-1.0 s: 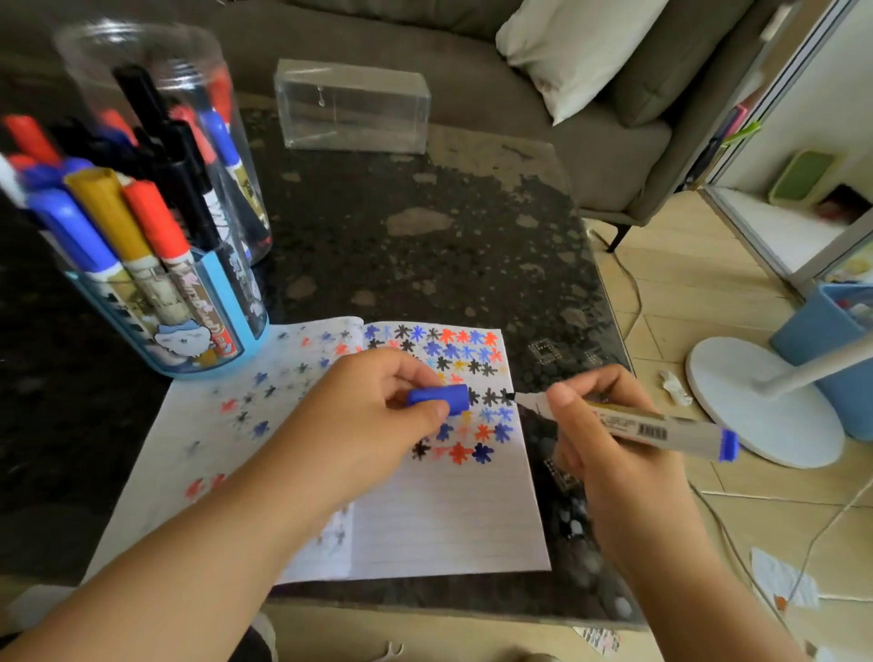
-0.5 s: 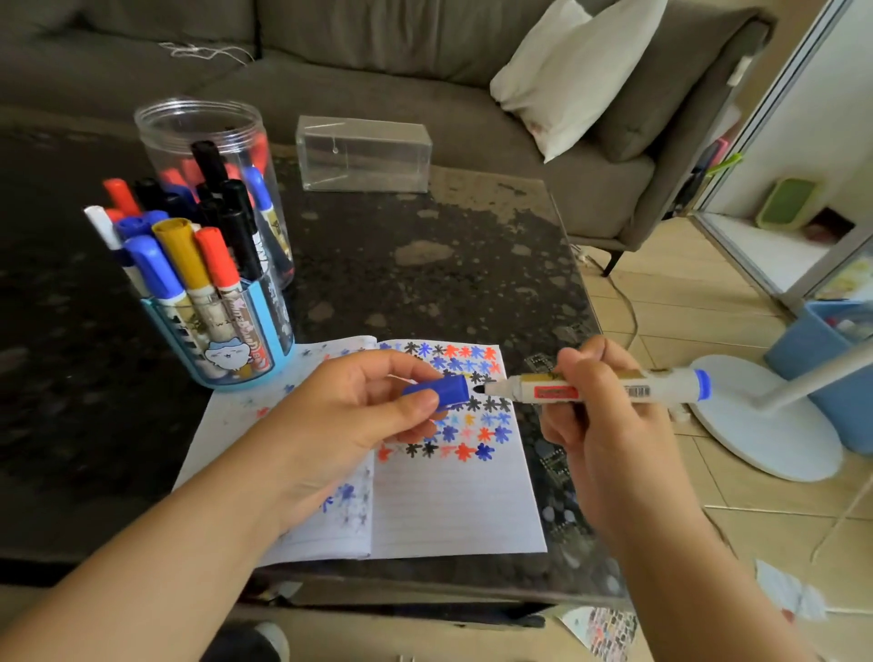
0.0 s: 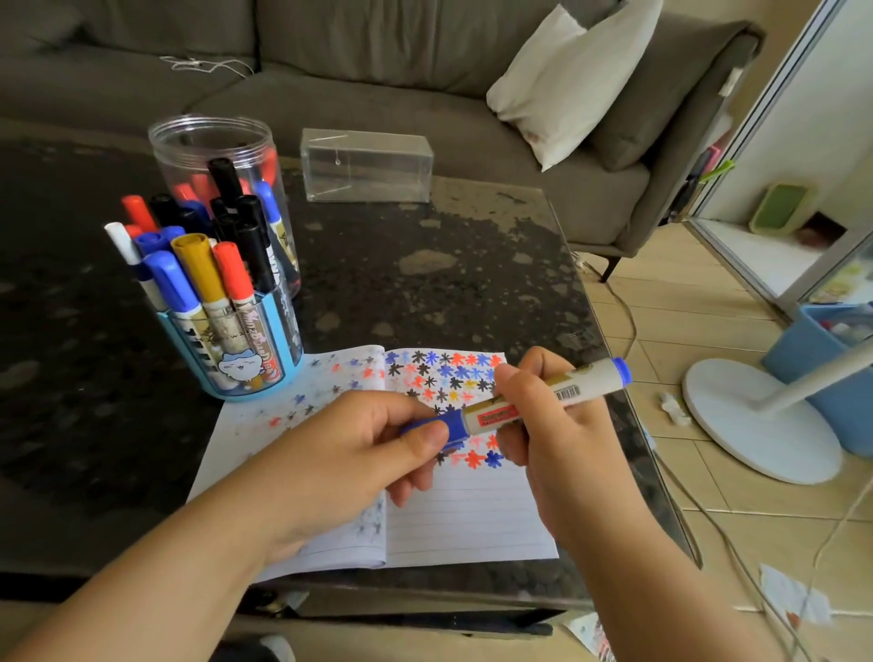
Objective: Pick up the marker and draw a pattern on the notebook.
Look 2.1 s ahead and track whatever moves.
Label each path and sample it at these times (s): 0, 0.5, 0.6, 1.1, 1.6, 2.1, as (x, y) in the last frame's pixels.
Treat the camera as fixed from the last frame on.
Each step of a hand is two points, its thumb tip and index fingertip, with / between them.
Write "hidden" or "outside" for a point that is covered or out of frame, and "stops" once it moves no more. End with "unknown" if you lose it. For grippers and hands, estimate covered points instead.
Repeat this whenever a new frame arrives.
white marker with blue end: (539, 397) (515, 385) (496, 383) (377, 397) (321, 310) (186, 75)
blue marker cap: (439, 427) (416, 404) (401, 391) (328, 373) (330, 219) outside
left hand: (446, 429)/(465, 446) (435, 399)/(447, 419) (428, 384)/(431, 407) (360, 380)/(351, 392) (204, 278)/(206, 259) (27, 119)/(32, 92)
right hand: (488, 366)/(523, 409) (468, 363)/(498, 397) (453, 355)/(473, 391) (383, 407)/(371, 365) (315, 282)/(316, 204) (196, 23)/outside

